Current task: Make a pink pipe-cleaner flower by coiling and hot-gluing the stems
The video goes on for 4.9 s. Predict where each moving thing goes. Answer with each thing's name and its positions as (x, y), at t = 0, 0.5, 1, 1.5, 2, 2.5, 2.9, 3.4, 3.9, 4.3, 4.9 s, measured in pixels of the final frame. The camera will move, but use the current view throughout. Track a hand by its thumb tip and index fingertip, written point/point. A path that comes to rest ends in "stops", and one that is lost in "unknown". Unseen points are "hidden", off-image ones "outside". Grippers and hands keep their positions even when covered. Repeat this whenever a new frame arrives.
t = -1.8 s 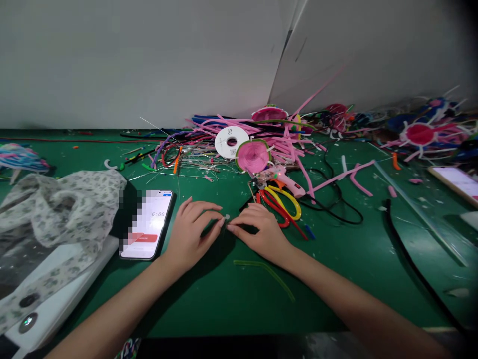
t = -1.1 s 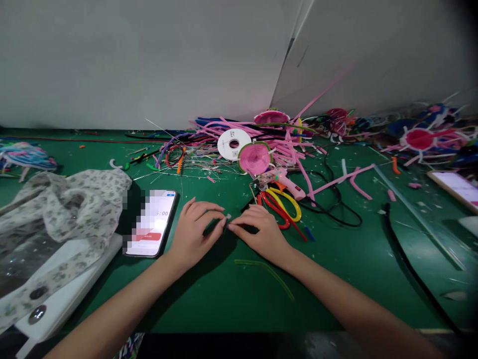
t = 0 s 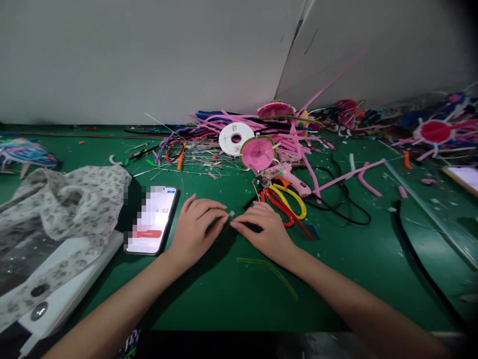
star-shaped wire frame with glued center: (232, 213) (241, 210) (236, 219) (236, 219) (234, 216) (234, 215) (237, 214) stops
left hand: (223, 217)/(226, 217) (211, 210)/(216, 212) (218, 215)/(220, 220) (227, 228)/(228, 226) stops
right hand: (233, 224)/(233, 227) (246, 212)/(241, 215) (252, 213)/(247, 211) (244, 228)/(246, 230) (235, 226)/(242, 226) (236, 223)/(239, 225) (243, 213)/(248, 217) (275, 188)/(277, 191) (241, 220)/(245, 219) (243, 217)/(247, 220) (247, 218)/(246, 222)

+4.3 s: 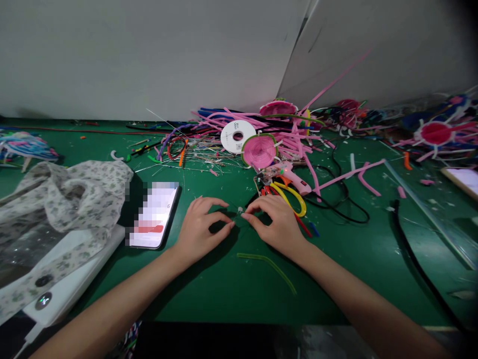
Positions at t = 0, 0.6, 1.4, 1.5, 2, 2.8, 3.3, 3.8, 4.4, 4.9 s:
star-shaped wire frame with glued center: (240, 209) (240, 209) (242, 213) (241, 213) (244, 215) (243, 215) (240, 217) (235, 220) stops
left hand: (231, 222)/(230, 224) (231, 222)/(230, 224) (232, 224)/(230, 225) (232, 223)/(230, 224) (230, 222)/(229, 224) (228, 219)/(227, 222) (226, 223)/(230, 216) (237, 228)/(238, 212) stops
right hand: (244, 213)/(248, 216) (248, 214)/(246, 218) (249, 221)/(245, 225) (248, 223)/(246, 225) (249, 222)/(247, 225) (276, 185)/(282, 174) (254, 219)/(246, 209) (247, 222)/(242, 210) (249, 224)/(245, 215) (239, 215)/(243, 213)

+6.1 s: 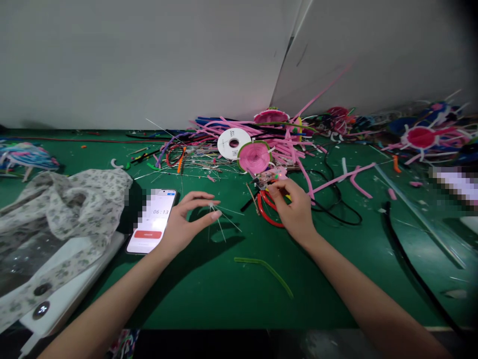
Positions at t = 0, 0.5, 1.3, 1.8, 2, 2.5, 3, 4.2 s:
star-shaped wire frame with glued center: (213, 207) (191, 192) (182, 191) (184, 194) (186, 195) (187, 195) (186, 195) (215, 210)
left hand: (218, 214)/(218, 206) (200, 195)/(199, 195) (178, 186)/(197, 195) (178, 191)/(202, 205) (183, 191)/(201, 207) (182, 191)/(200, 208) (181, 192)/(196, 205) (215, 213)/(229, 220)
right hand: (269, 187)/(267, 192) (242, 208)/(247, 189) (240, 220)/(240, 224) (233, 227)/(220, 214) (241, 219)/(230, 212) (235, 252)/(220, 251) (259, 216)/(260, 219) (272, 197)/(270, 174)

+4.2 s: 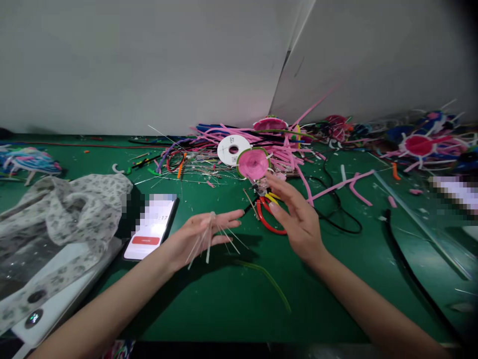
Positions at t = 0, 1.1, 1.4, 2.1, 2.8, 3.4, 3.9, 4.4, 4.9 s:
star-shaped wire frame with glued center: (212, 216) (230, 221) (229, 221) (232, 217) (232, 217) (232, 217) (233, 217) (236, 220) (234, 224)
left hand: (212, 220)/(226, 226) (233, 227)/(233, 218) (233, 228)/(233, 219) (221, 227)/(226, 216) (218, 225)/(221, 228) (217, 227)/(220, 226) (229, 230)/(228, 230) (223, 225)/(226, 216) (231, 231)/(234, 223)
right hand: (270, 203)/(267, 180) (243, 226)/(238, 227) (244, 225)/(240, 227) (243, 229)/(244, 231) (241, 233)/(241, 237) (241, 235)/(249, 239) (240, 226)/(243, 227) (240, 226)/(243, 229) (244, 223)/(243, 224)

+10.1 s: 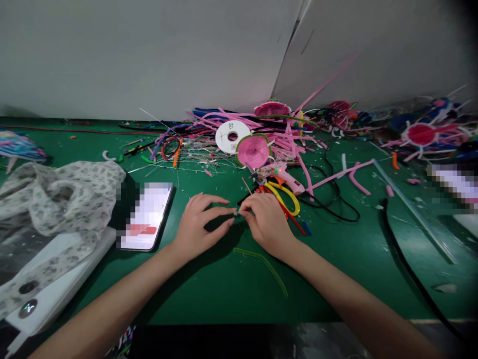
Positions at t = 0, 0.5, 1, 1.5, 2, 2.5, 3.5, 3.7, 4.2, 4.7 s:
right hand: (243, 209)/(241, 214) (244, 208)/(242, 213) (246, 208)/(243, 213) (248, 215)/(245, 217) (244, 217)/(255, 230) (246, 216)/(258, 226) (249, 221)/(258, 234) (250, 220)/(261, 235) (249, 222)/(259, 237) (249, 220)/(262, 234)

